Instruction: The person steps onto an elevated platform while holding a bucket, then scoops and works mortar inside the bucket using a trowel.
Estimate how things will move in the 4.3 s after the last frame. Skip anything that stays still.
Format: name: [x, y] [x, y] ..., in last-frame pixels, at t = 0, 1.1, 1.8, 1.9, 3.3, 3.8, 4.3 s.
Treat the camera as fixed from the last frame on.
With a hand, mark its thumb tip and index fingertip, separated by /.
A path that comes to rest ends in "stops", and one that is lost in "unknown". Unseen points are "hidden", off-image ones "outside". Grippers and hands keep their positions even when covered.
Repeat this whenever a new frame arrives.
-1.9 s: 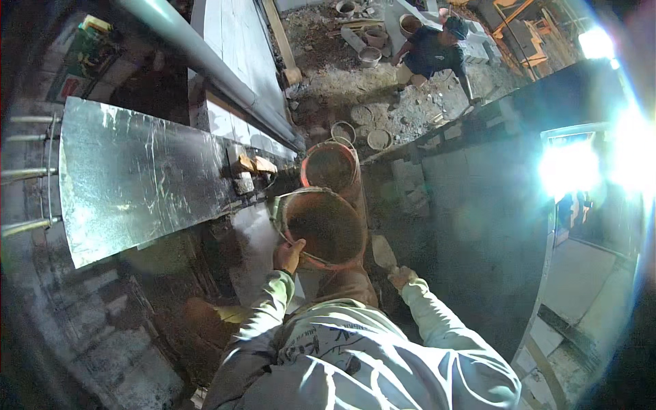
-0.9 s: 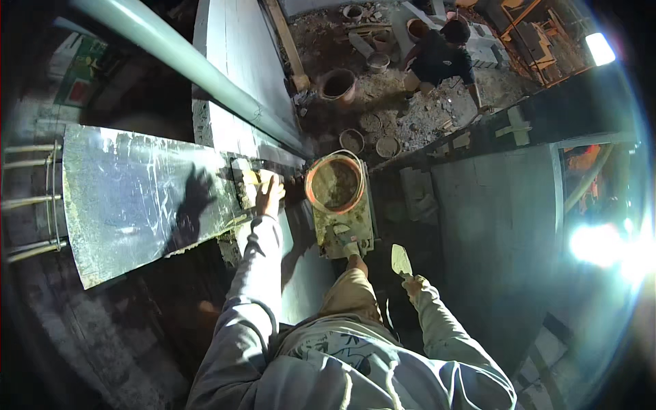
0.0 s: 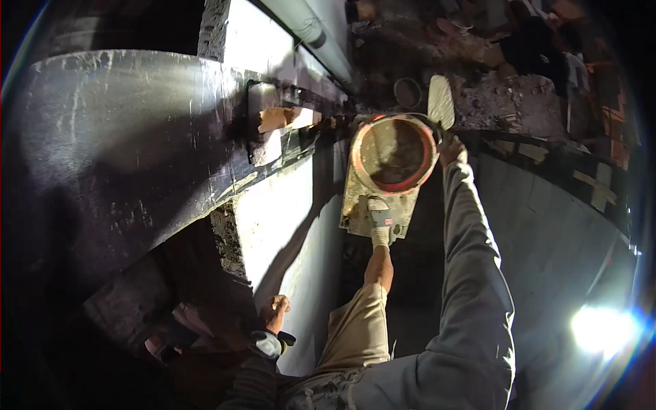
red mortar bucket with wire handle: [393, 154] [379, 202] [201, 379] [200, 373] [205, 290] [214, 276] [212, 274]
metal trowel: [441, 108] [369, 164] [155, 357] [154, 353] [112, 288] [132, 267] [205, 242]
left hand: [284, 299]/[286, 304] [268, 326]/[268, 323] [183, 373]/[177, 365] [181, 380]/[174, 372] [188, 280]/[184, 270] [177, 281]/[188, 266] [182, 275]/[189, 265]
right hand: [438, 143]/[443, 133] [385, 220]/[392, 208] [201, 391]/[167, 359] [196, 385]/[164, 352] [147, 308]/[130, 282] [160, 292]/[153, 274] [213, 245]/[217, 235]

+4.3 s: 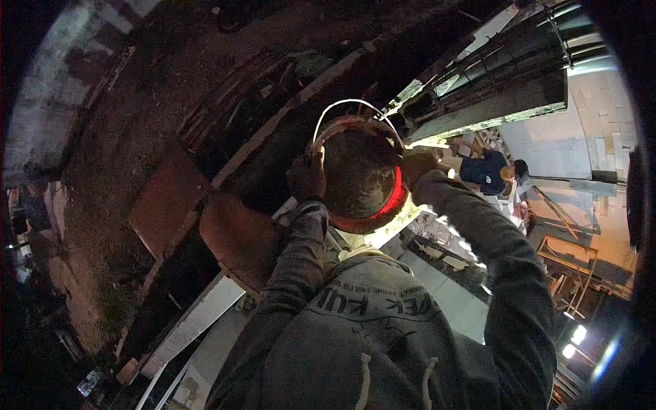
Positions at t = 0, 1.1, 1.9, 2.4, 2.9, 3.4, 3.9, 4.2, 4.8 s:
red mortar bucket with wire handle: [358, 175] [359, 173] [357, 176] [355, 174] [354, 174] [356, 180] [350, 182] [343, 189] [348, 190]
metal trowel: [374, 154] [352, 188] [364, 192] [422, 117] [428, 108] [403, 163] [365, 171] [337, 200] [347, 208]
left hand: [323, 152]/[312, 150] [308, 156]/[303, 161] [318, 165]/[294, 168] [315, 162]/[287, 165] [312, 165]/[292, 161] [311, 172]/[298, 168] [310, 162]/[296, 164] [304, 173]/[274, 173] [310, 170]/[296, 163]
right hand: [402, 164]/[409, 162] [360, 208]/[360, 194] [395, 220]/[402, 210] [435, 186]/[427, 178] [433, 159]/[428, 157] [431, 185]/[432, 180] [392, 185]/[395, 185] [367, 213]/[363, 208] [386, 230]/[385, 219]

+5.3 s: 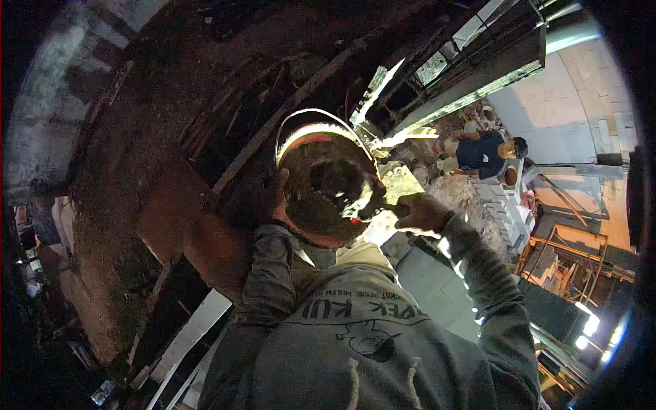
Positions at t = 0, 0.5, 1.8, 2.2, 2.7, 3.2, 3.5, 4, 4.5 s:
metal trowel: [346, 192] [380, 136] [356, 163] [342, 208] [331, 206] [371, 164] [390, 127] [358, 145] [332, 200]
left hand: [285, 172]/[274, 167] [288, 168]/[277, 169] [295, 165]/[286, 169] [299, 171]/[290, 171] [288, 168]/[276, 167] [286, 166]/[271, 161] [289, 167]/[281, 168] [293, 166]/[279, 168] [296, 169]/[282, 172]
right hand: [398, 224]/[403, 210] [416, 173]/[407, 170] [379, 193]/[384, 192] [369, 217]/[367, 210] [364, 226]/[362, 216] [412, 196]/[411, 192] [417, 161]/[418, 167] [382, 168]/[385, 162] [352, 202]/[349, 194]

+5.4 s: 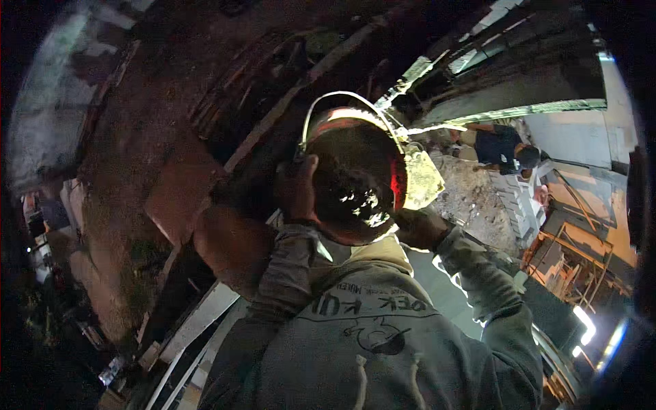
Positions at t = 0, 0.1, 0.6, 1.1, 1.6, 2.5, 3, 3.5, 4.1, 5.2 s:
metal trowel: [361, 200] [364, 202] [428, 104] [416, 145] [380, 137] [357, 208] [349, 197] [411, 138] [405, 159] [342, 191]
left hand: [314, 160]/[296, 160] [313, 160]/[296, 160] [313, 160]/[294, 158] [313, 157]/[295, 158] [325, 165]/[300, 158] [326, 161]/[314, 156] [316, 157]/[302, 150] [311, 158]/[293, 154] [317, 151]/[298, 150] [320, 163]/[306, 165]
right hand: [401, 232]/[404, 225] [404, 241]/[410, 234] [431, 134]/[427, 147] [432, 193]/[433, 187] [401, 158]/[408, 159] [386, 228]/[379, 219] [393, 232]/[394, 223] [431, 197]/[428, 192] [427, 207]/[431, 199] [367, 209]/[359, 195]

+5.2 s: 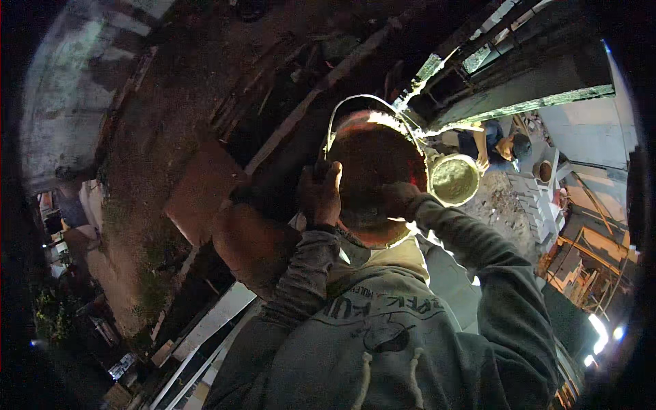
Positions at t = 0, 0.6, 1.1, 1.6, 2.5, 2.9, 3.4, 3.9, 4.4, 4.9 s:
metal trowel: [361, 192] [371, 190] [443, 121] [393, 180] [391, 197] [390, 202] [377, 201] [397, 190] [437, 116] [406, 176]
left hand: [338, 163]/[324, 165] [332, 160]/[311, 162] [328, 159]/[318, 158] [327, 156]/[320, 157] [356, 167]/[340, 158] [353, 164]/[340, 147] [340, 158]/[324, 159] [333, 158]/[313, 157] [335, 161]/[316, 158] [341, 159]/[329, 156]
right hand: [385, 210]/[378, 196] [401, 222]/[403, 209] [464, 165]/[463, 172] [435, 208]/[434, 199] [424, 221]/[419, 212] [412, 225]/[410, 217] [413, 226]/[413, 216] [430, 241]/[436, 234] [454, 146]/[451, 156] [444, 204]/[443, 186]

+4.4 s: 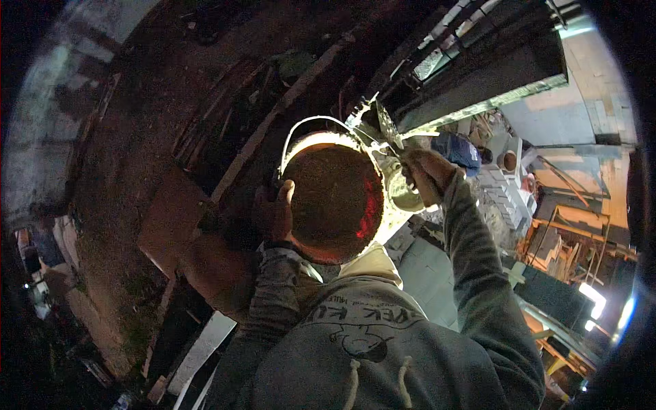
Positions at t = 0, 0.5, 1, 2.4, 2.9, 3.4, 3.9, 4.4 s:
metal trowel: [388, 128] [363, 192] [351, 167] [335, 227] [329, 220] [339, 218] [385, 122] [357, 190]
left hand: [291, 185]/[274, 184] [297, 183]/[285, 181] [312, 185]/[299, 178] [303, 200]/[287, 193] [288, 186]/[280, 194] [277, 182]/[269, 189] [278, 187]/[277, 178] [304, 185]/[283, 187]
right hand: [408, 156]/[406, 166] [405, 214]/[401, 196] [365, 181]/[372, 181] [355, 229]/[351, 220] [361, 244]/[354, 230] [382, 264]/[385, 254] [392, 140]/[388, 150] [398, 211]/[398, 197]

